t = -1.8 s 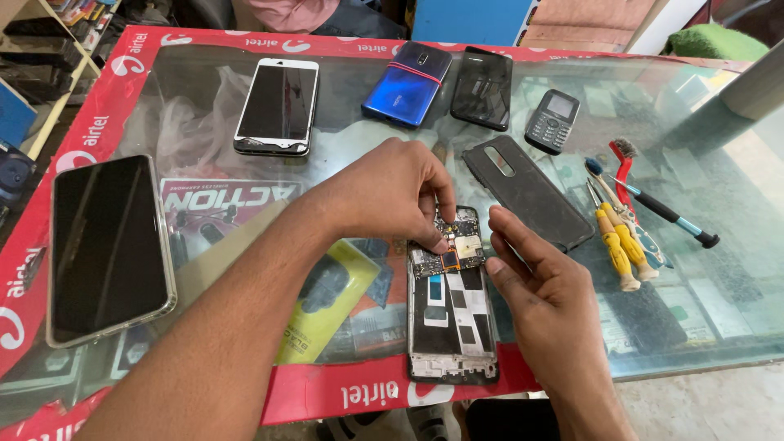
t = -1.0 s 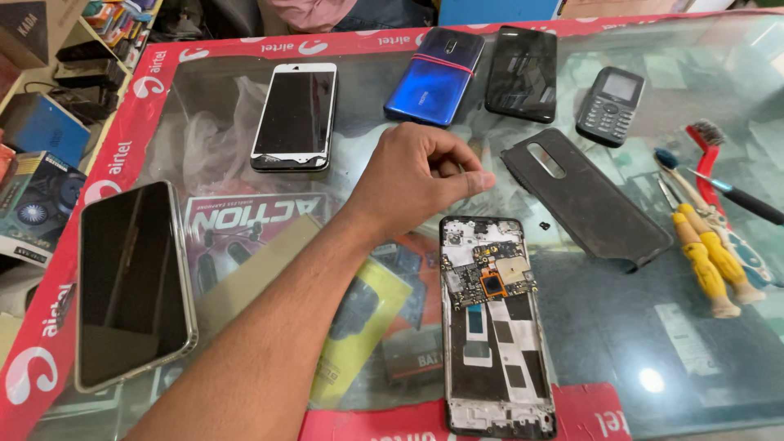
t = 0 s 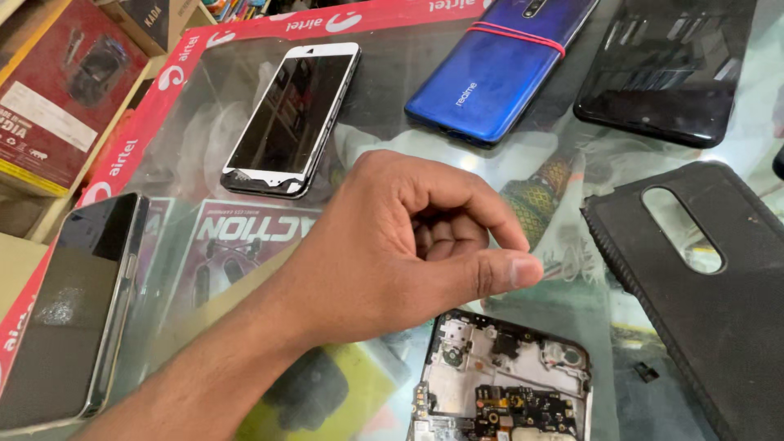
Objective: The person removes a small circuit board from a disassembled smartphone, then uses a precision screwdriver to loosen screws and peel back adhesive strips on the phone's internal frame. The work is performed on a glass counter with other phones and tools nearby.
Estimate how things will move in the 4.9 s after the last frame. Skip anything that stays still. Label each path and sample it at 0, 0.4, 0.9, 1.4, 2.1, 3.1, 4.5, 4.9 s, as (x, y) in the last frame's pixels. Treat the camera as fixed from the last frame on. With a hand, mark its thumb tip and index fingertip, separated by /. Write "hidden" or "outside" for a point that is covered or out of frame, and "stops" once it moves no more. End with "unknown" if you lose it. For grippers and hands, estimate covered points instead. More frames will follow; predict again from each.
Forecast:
small circuit board: (514, 419) (514, 419) (514, 419) (514, 419) (514, 419) (514, 419) (625, 312) (584, 319)
disassembled smartphone frame: (505, 386) (505, 386) (505, 386) outside (592, 424) (583, 435) outside outside
left hand: (532, 270)/(515, 267) (552, 276)/(534, 266) (593, 249)/(610, 239) (593, 246)/(620, 248) (589, 224)/(612, 214) (585, 228)/(604, 223) (577, 208)/(600, 223) (578, 210)/(599, 223)
right hand: (668, 273)/(676, 264) (661, 297)/(670, 288) (721, 403)/(729, 390) outside outside outside/(683, 341) (656, 362)/(684, 277) (603, 360)/(638, 273)

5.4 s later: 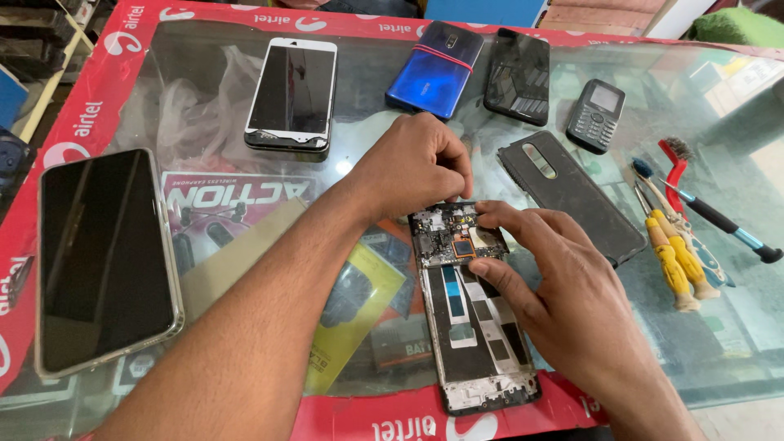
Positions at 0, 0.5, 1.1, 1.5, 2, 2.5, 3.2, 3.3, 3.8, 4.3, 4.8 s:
small circuit board: (459, 239) (461, 237) (458, 236) (476, 230) (471, 224) (443, 229) (436, 229) (436, 229) (436, 229) (436, 229) (440, 223)
black and teal precision screwdriver: (718, 218) (718, 218) (718, 218) (718, 218) (718, 218) (718, 218) (701, 217) (701, 220) (727, 218) (740, 213) (559, 237)
disassembled smartphone frame: (472, 305) (471, 306) (470, 307) (473, 307) (456, 299) stops
left hand: (447, 185)/(462, 192) (447, 186)/(462, 195) (447, 186)/(460, 195) (449, 184)/(462, 197) (447, 157)/(456, 180) (454, 173)/(457, 188) (453, 198)/(455, 191) (452, 196)/(454, 191) (447, 198)/(452, 192) (450, 201)/(457, 193) (435, 242)/(461, 201)
right hand: (479, 263)/(490, 213) (483, 262)/(492, 225) (480, 265)/(487, 221) (498, 254)/(499, 223) (497, 244)/(503, 216) (476, 251)/(483, 236) (697, 226)/(706, 203) (697, 226)/(701, 210) (719, 231)/(727, 209) (733, 225)/(748, 206) (553, 257)/(553, 225)

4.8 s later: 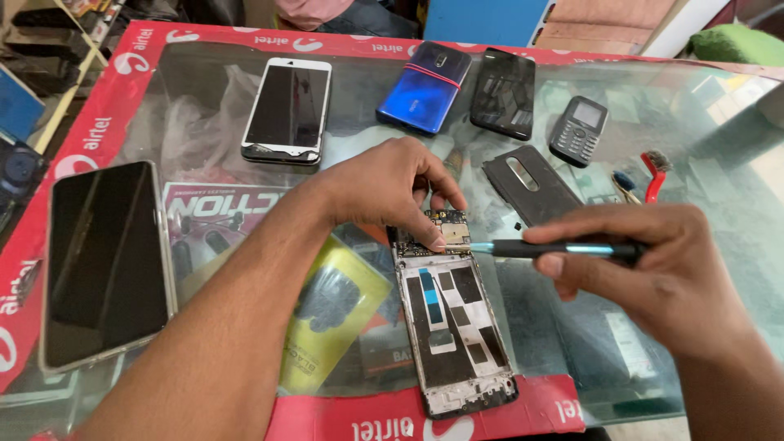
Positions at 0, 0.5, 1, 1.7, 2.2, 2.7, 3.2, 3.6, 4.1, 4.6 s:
small circuit board: (435, 234) (428, 233) (415, 227) (425, 229) stops
black and teal precision screwdriver: (551, 249) (535, 203) (550, 184) (502, 237) (487, 242) stops
left hand: (430, 253)/(456, 212) (428, 248)/(451, 215) (415, 240)/(440, 198) (424, 239)/(452, 195) (421, 239)/(445, 203) stops
right hand: (546, 268)/(546, 237) (556, 187)/(532, 184) (534, 202)/(500, 198) (473, 254)/(464, 241) (456, 260)/(460, 248) (453, 260)/(456, 250) stops

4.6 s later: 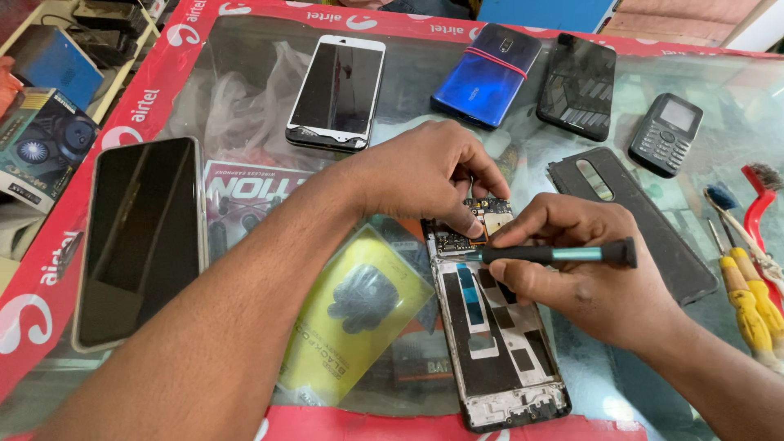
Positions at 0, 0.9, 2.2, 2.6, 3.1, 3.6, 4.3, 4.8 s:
black and teal precision screwdriver: (544, 254) (598, 221) (614, 213) (620, 213) (610, 220) (563, 239) (559, 241) (557, 242)
left hand: (470, 239)/(499, 200) (462, 205)/(493, 185) (412, 250)/(501, 203) (418, 251)/(511, 185) (420, 250)/(508, 184) (426, 254)/(507, 185) stops
right hand: (503, 269)/(503, 254) (550, 218)/(553, 206) (572, 213)/(573, 209) (574, 212)/(574, 205) (561, 223)/(565, 214) (518, 251)/(518, 232) stops

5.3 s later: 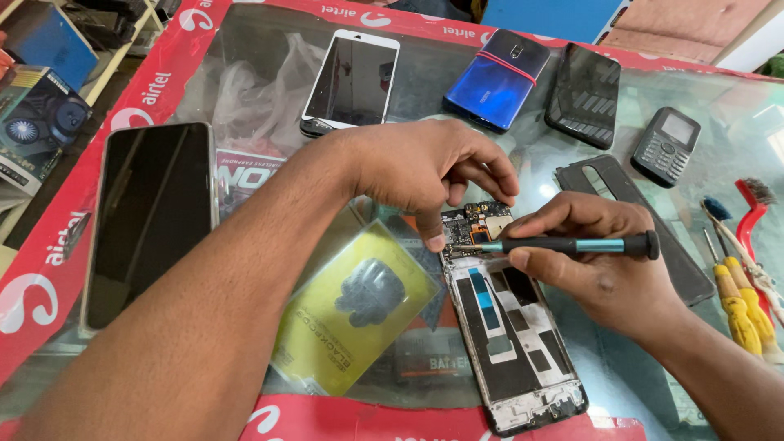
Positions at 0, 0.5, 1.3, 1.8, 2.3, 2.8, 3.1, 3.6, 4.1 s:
black and teal precision screwdriver: (562, 245) (557, 248) (561, 250) (596, 238) (566, 288) (592, 272) (564, 267) (557, 269) (557, 265)
right hand: (518, 259)/(518, 241) (517, 260)/(517, 239) (517, 260)/(517, 244) (551, 245)/(543, 226) (527, 306)/(519, 283) (532, 286)/(531, 263) (516, 280)/(513, 267) (515, 285)/(506, 279) (511, 276)/(502, 272)

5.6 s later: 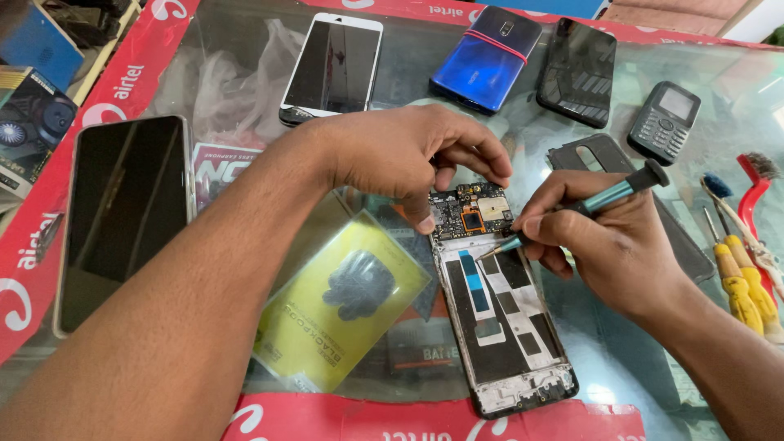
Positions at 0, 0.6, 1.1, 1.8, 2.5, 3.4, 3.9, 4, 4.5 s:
black and teal precision screwdriver: (573, 213) (573, 214) (571, 212) (569, 209) (570, 211) (570, 215) (603, 187) (581, 221) (541, 266)
right hand: (540, 221)/(530, 231) (540, 222)/(531, 235) (539, 223)/(528, 236) (533, 221)/(526, 233) (536, 222)/(531, 237) (534, 224)/(530, 238) (572, 184)/(533, 180) (536, 224)/(514, 215) (485, 274)/(485, 256)

